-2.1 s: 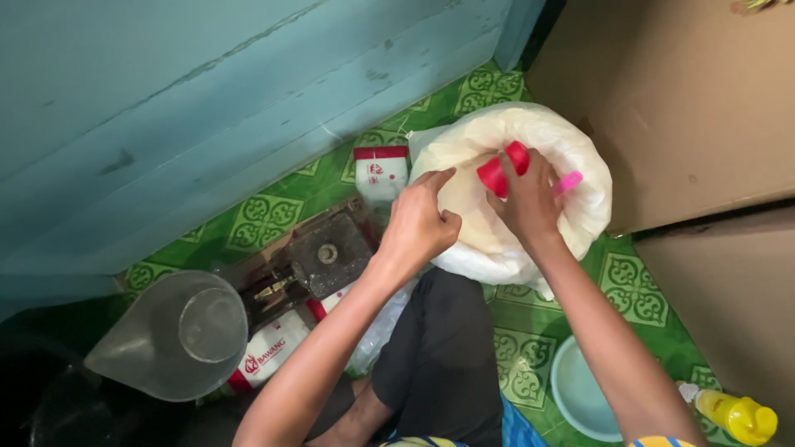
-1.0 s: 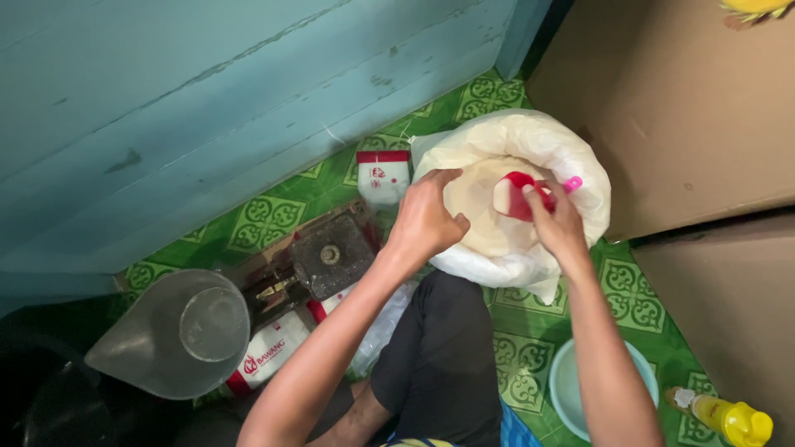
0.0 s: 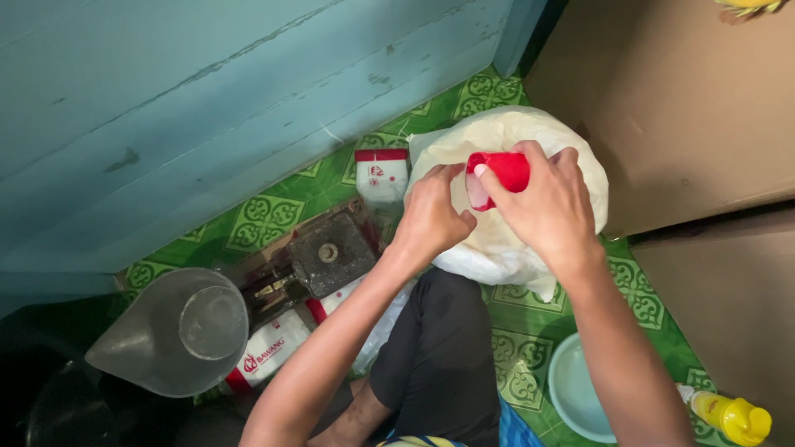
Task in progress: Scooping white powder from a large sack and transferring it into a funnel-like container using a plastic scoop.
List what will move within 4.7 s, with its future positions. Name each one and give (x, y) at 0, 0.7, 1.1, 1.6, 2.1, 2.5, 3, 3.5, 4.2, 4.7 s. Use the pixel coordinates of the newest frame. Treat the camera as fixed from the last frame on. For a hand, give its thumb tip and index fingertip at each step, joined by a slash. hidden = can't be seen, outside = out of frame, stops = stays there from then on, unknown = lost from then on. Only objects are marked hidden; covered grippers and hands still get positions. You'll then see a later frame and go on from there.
red plastic cup scoop: (499, 175) (494, 170) (491, 168) (484, 169) (480, 168) (476, 167) (470, 165) (518, 166) (525, 206) (525, 206)
small clear plastic bag: (465, 196) (463, 196) hidden hidden hidden hidden hidden (457, 197) (388, 219) (254, 284)
left hand: (466, 214)/(461, 165) (469, 212)/(463, 165) (467, 210)/(463, 167) (465, 207)/(461, 171) (465, 204)/(460, 173) (466, 203)/(459, 175) (467, 202)/(453, 178) (449, 214)/(444, 167) (384, 240)/(387, 183) (231, 313)/(233, 247)
right hand: (482, 168)/(513, 154) (459, 175)/(510, 153) (456, 175)/(508, 151) (453, 176)/(502, 153) (449, 177)/(499, 151) (450, 180)/(497, 145) (449, 183)/(490, 140) (532, 151)/(543, 148) (460, 218)/(473, 220) (281, 259)/(310, 268)

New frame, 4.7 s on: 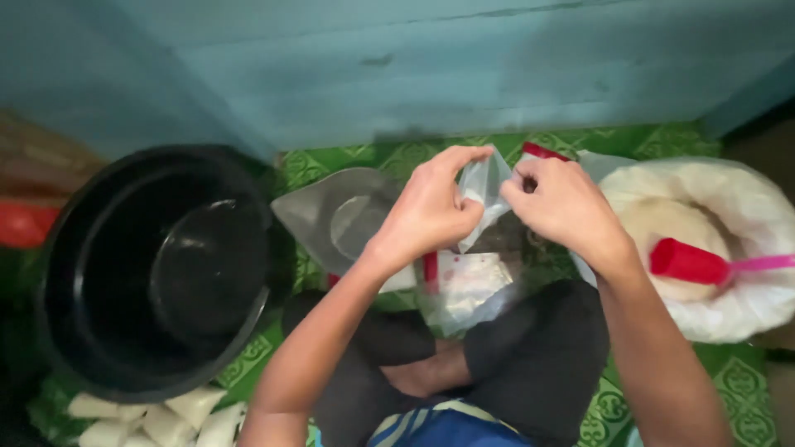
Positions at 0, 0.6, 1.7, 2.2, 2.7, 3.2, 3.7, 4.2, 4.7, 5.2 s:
small clear plastic bag: (482, 195) (383, 212) (392, 216) (375, 222) (368, 220) (373, 217) (372, 220) (379, 216) (372, 216) (381, 204)
left hand: (463, 207)/(486, 157) (365, 229)/(377, 188) (386, 238)/(382, 238) (396, 328)/(388, 326) (394, 320)/(391, 318) stops
right hand: (511, 187)/(521, 207) (409, 216)/(418, 224) (411, 220)/(426, 199) (415, 204)/(418, 184) (388, 205)/(371, 177) (384, 192)/(372, 182) (373, 203)/(369, 202) (393, 196)/(392, 178) (387, 197)/(390, 179) (391, 233)/(388, 213)

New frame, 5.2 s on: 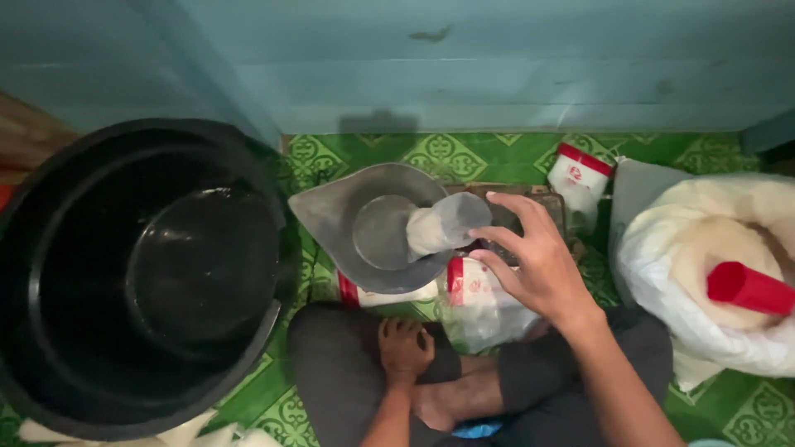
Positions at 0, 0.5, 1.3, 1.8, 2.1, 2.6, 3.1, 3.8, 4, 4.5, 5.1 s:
red plastic cup scoop: (750, 288) (750, 288) (739, 276) (776, 230) (750, 228) (755, 234) stops
pink plastic spoon: outside outside outside outside outside (762, 285) outside (751, 311) (754, 314) (724, 300) (714, 299)
left hand: (424, 332)/(421, 326) (417, 329)/(410, 329) (399, 329)/(393, 328) (400, 329)/(395, 326) (396, 332)/(390, 327) (399, 328)/(394, 327) (410, 326)/(404, 325) (408, 327)/(402, 329) stops
right hand: (474, 255)/(475, 232) (668, 269)/(682, 243) (752, 296)/(761, 254) outside/(794, 210) (772, 231)/(760, 211) outside/(791, 311) outside (775, 333)/(772, 334) (777, 344)/(771, 342) (750, 333)/(730, 330) (737, 332)/(715, 336)

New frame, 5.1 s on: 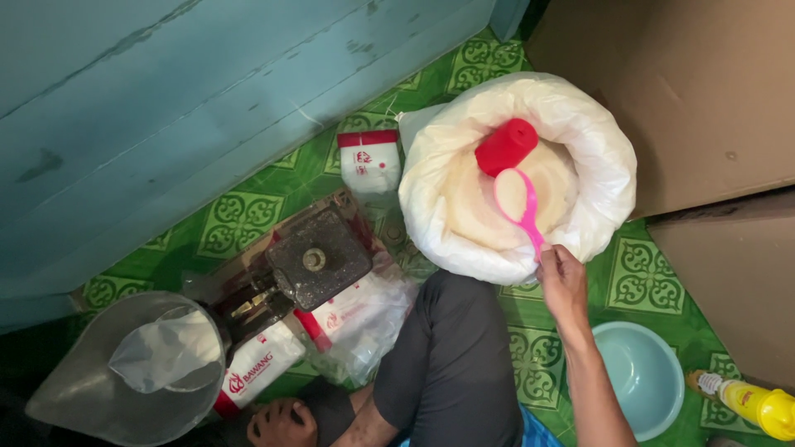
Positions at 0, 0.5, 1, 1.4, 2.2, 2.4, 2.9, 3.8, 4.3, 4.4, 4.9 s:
pink plastic spoon: (528, 221) (531, 221) (532, 226) (466, 265) (140, 409) (139, 406) (132, 415) (145, 404) stops
left hand: (296, 404)/(294, 404) (295, 404)/(292, 404) (296, 401)/(292, 401) (303, 406)/(299, 402) (309, 411)/(306, 408) stops
right hand: (546, 251)/(534, 263) (548, 250)/(537, 265) (554, 257)/(544, 264) (519, 278)/(520, 280) (246, 326)/(271, 299) (235, 323)/(263, 295) (225, 333)/(255, 299) (235, 333)/(262, 288) stops

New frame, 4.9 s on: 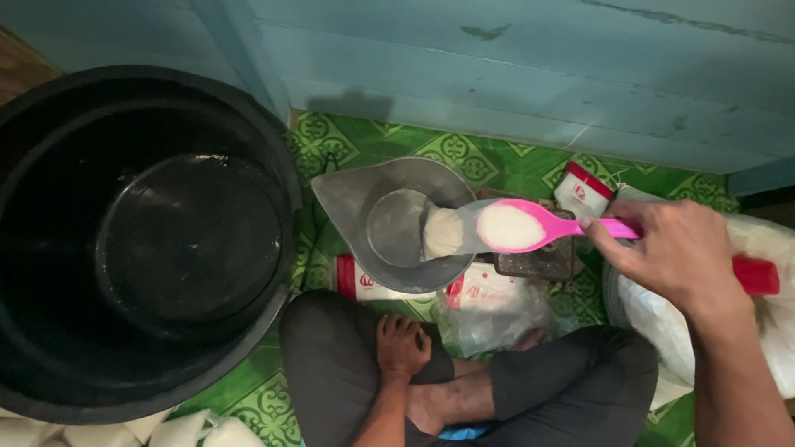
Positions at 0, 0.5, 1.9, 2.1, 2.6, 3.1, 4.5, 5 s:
pink plastic spoon: (554, 227) (557, 226) (561, 223) (561, 224) (559, 225) (560, 224) (561, 224) (571, 228)
right hand: (594, 229)/(623, 215) (595, 228)/(625, 211) (600, 227)/(632, 212) (601, 228)/(635, 213) (598, 228)/(633, 216) (601, 228)/(635, 216) (597, 227)/(634, 217) (615, 226)/(639, 229)

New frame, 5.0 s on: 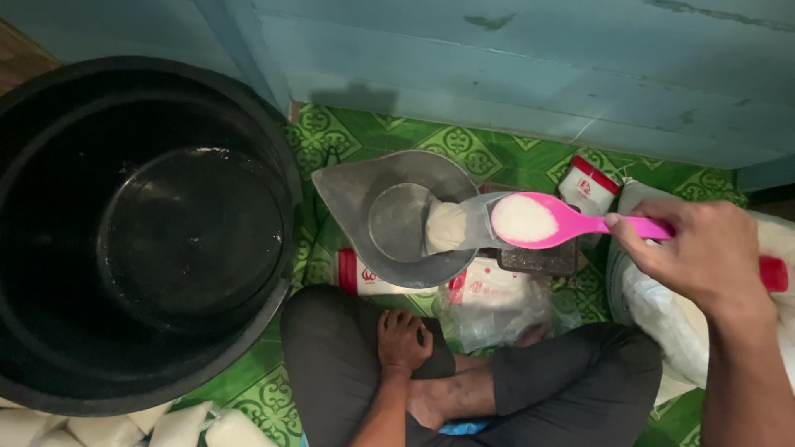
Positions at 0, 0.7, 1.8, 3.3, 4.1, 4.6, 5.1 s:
pink plastic spoon: (575, 222) (568, 216) (562, 217) (565, 217) (600, 230) (564, 216) (557, 214)
right hand: (619, 221)/(644, 224) (611, 214)/(639, 201) (596, 217)/(636, 204) (601, 218)/(639, 202) (649, 229)/(671, 231) (604, 218)/(637, 205) (595, 216)/(630, 199)

